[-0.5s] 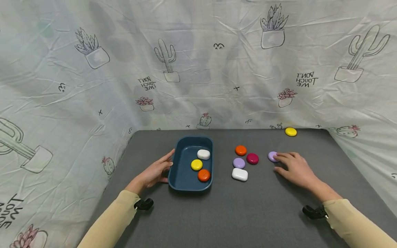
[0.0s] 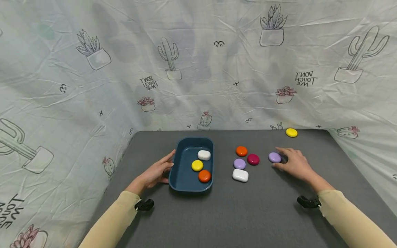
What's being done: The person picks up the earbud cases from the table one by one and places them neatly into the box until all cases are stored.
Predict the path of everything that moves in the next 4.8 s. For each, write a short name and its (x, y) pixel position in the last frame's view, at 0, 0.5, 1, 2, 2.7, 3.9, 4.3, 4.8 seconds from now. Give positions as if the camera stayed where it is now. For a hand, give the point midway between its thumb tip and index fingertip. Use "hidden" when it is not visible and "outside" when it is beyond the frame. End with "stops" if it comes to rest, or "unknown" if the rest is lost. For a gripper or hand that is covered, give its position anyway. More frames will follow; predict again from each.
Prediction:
lavender round earbud case: (275, 157) (275, 157) (275, 155) (268, 151) (236, 150) (195, 168) (191, 177) (191, 177)
right hand: (274, 157) (274, 159) (273, 157) (266, 153) (234, 152) (193, 170) (198, 164) (217, 154)

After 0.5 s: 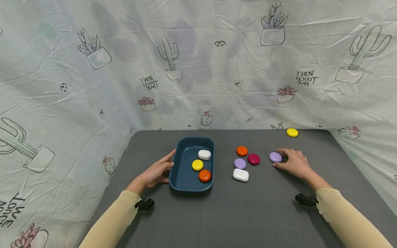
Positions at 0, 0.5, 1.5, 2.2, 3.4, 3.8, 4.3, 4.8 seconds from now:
lavender round earbud case: (275, 157) (276, 155) (269, 151) (236, 150) (195, 168) (191, 177) stops
right hand: (274, 159) (274, 157) (267, 153) (235, 151) (193, 170) (199, 164) (218, 154) (238, 154)

